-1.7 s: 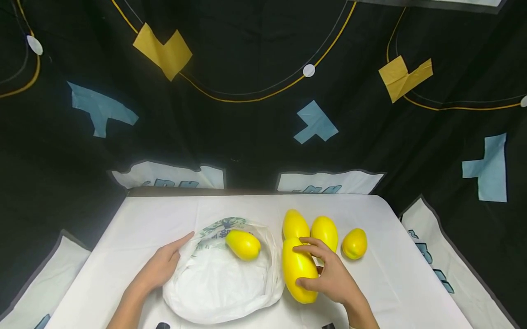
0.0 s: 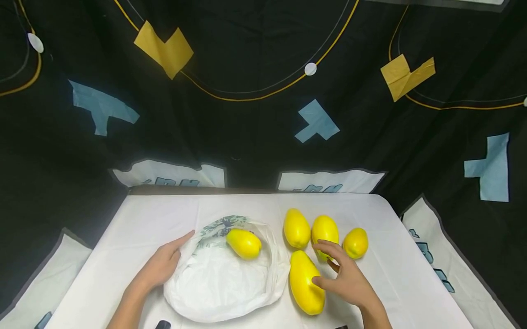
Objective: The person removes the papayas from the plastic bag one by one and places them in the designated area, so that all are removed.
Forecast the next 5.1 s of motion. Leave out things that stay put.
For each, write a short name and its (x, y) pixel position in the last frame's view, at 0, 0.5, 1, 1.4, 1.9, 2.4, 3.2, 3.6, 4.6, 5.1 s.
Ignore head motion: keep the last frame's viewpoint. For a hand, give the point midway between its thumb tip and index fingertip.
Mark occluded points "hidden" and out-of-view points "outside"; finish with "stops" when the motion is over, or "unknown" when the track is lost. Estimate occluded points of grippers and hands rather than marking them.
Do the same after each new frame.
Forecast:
small yellow papaya: (244, 243) (244, 243) (244, 243) (244, 243) (244, 243) (241, 243) (238, 250) (242, 247) (290, 234) (317, 244)
right hand: (305, 260) (303, 240) (280, 230) (256, 229) (230, 237) (227, 244) (229, 253) (234, 252) (281, 241) (307, 249)

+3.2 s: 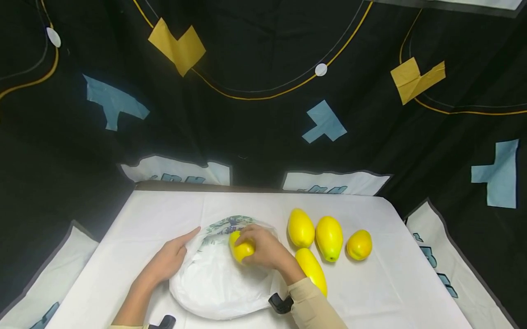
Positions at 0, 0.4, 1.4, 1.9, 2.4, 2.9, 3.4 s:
small yellow papaya: (244, 248) (248, 245) (296, 233) (322, 244) (338, 262) (345, 277) (343, 281)
right hand: (235, 251) (240, 250) (287, 240) (313, 249) (329, 265) (334, 278) (332, 282)

